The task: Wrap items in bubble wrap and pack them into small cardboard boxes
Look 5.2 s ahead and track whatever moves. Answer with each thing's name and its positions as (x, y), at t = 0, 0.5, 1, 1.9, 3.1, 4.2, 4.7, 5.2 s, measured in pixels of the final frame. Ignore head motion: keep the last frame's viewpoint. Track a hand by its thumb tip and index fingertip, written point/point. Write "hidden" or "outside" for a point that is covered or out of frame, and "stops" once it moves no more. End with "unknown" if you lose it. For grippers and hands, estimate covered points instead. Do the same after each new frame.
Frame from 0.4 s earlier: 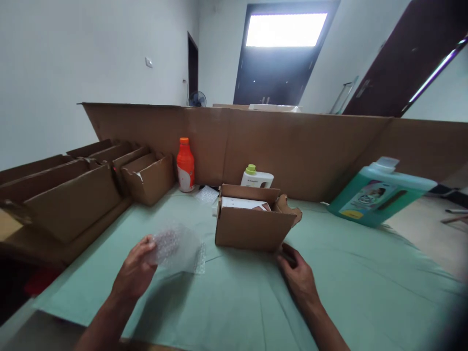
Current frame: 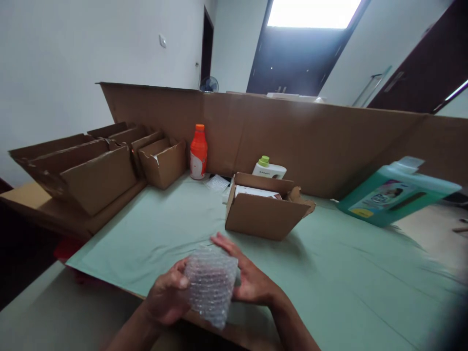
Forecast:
clear bubble wrap sheet: (212, 283) (236, 262) (246, 263) (246, 263) (246, 263) (240, 261) (218, 259) (220, 259)
clear bubble wrap sheet: (217, 183) (217, 183) (219, 183) (217, 301) (223, 268) (216, 264) (209, 262) (211, 261)
left hand: (187, 280)/(201, 270) (204, 226)/(203, 219) (220, 183)/(215, 180) (220, 275)/(221, 265) (204, 248)/(207, 243) (194, 243)/(198, 232) (190, 243)/(190, 238) (190, 236)/(194, 230)
right hand: (219, 297)/(213, 253) (264, 255)/(265, 249) (269, 257)/(264, 255) (240, 326)/(231, 289) (254, 264)/(254, 253) (259, 263)/(256, 255) (240, 263)/(240, 256) (245, 257)/(244, 249)

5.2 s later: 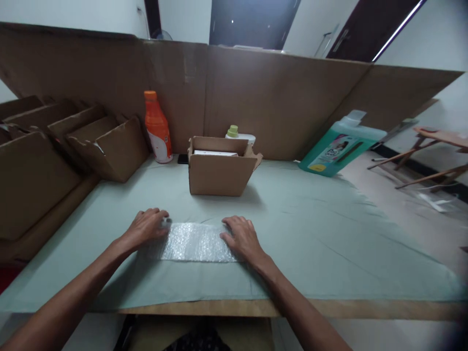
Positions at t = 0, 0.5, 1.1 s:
clear bubble wrap sheet: (197, 242) (220, 278) (220, 269)
clear bubble wrap sheet: (192, 243) (210, 275) (209, 270)
left hand: (165, 224)/(168, 217) (189, 230)/(194, 231) (208, 245)/(218, 229)
right hand: (225, 230)/(223, 223) (230, 261)/(227, 260) (231, 263)/(225, 252)

